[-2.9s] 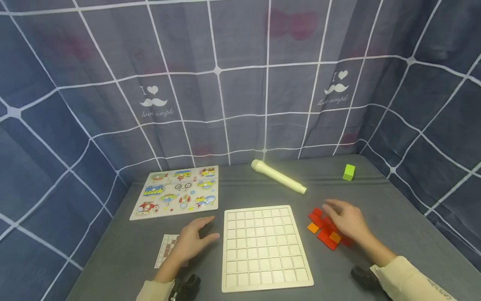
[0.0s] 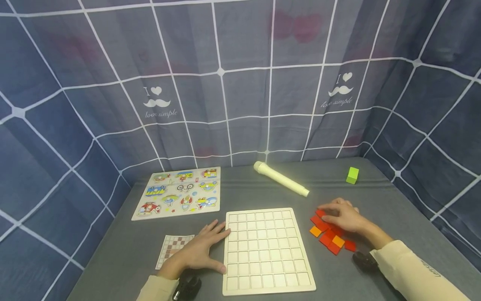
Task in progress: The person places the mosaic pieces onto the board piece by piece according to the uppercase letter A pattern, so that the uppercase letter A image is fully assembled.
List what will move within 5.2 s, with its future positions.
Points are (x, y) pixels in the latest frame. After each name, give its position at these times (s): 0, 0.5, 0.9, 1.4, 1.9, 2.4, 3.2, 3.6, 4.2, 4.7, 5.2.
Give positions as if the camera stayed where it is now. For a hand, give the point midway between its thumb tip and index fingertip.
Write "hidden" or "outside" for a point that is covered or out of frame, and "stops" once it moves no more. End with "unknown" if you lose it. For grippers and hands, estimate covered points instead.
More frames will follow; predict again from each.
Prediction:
red square mosaic tile: (320, 213) (321, 212) (319, 209) (291, 211) (263, 215) stops
right hand: (320, 216) (321, 215) (318, 212) (291, 216) (262, 219) (259, 218) (259, 218) (259, 219) (307, 217) (315, 225) (316, 219)

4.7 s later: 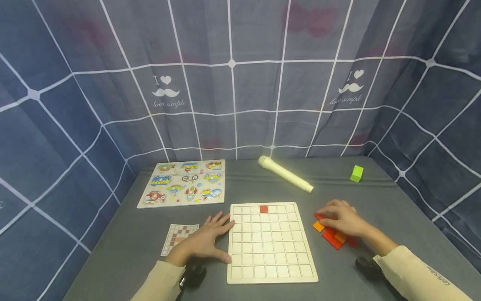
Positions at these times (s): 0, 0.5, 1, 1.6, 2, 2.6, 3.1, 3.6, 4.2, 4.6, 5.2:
red square mosaic tile: (319, 216) (319, 212) (318, 209) (316, 207) (312, 208) (289, 214) (276, 217) (268, 218) (257, 216) stops
right hand: (318, 221) (319, 215) (318, 211) (317, 211) (313, 212) (290, 219) (278, 221) (269, 221) (257, 220) stops

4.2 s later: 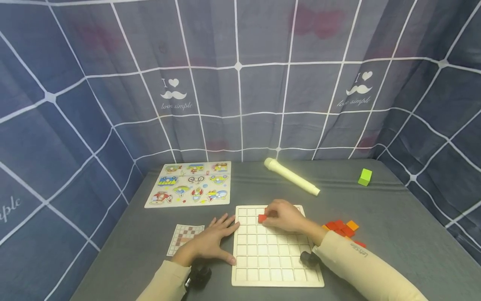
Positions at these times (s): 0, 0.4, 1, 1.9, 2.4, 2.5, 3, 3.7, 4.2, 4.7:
red square mosaic tile: (339, 223) (339, 223) (339, 223) (339, 223) (339, 223) (339, 223) (339, 223) (339, 223) (331, 211) (329, 205)
right hand: (262, 222) (262, 223) (261, 223) (260, 224) (284, 216) (296, 214) (344, 225) (340, 226) (331, 213) (333, 203)

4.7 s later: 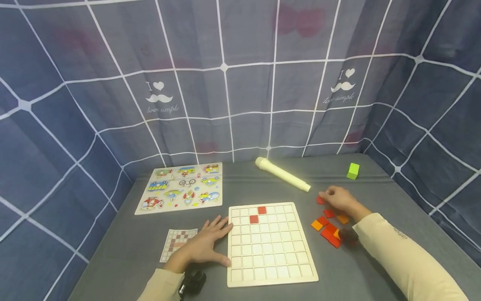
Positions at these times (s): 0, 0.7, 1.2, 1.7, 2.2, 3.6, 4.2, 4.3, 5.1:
red square mosaic tile: (320, 201) (320, 200) (307, 205) (284, 214) (276, 217) stops
right hand: (323, 199) (322, 204) (309, 210) (285, 216) (277, 220) (274, 221) (273, 221) (273, 221) (283, 218)

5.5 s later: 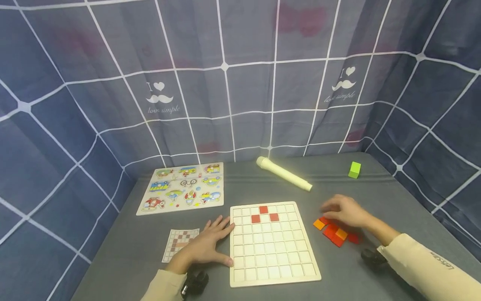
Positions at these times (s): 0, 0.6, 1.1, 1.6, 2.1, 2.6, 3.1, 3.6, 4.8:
red square mosaic tile: (331, 212) (331, 212) (331, 212) (331, 212) (330, 210) (327, 213) (323, 213) (317, 214) (270, 224)
right hand: (323, 215) (335, 216) (333, 216) (333, 217) (332, 216) (330, 217) (326, 217) (319, 218) (270, 228)

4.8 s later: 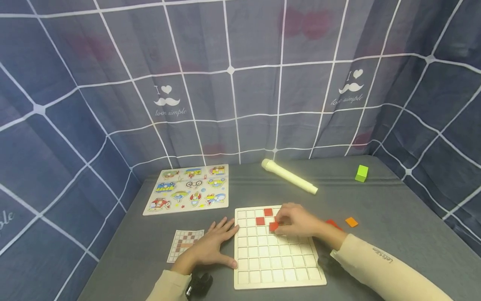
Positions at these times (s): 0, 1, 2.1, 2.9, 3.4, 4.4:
red square mosaic tile: (274, 227) (253, 231) stops
right hand: (275, 231) (253, 235) (252, 235) (251, 235) (251, 235) (327, 217)

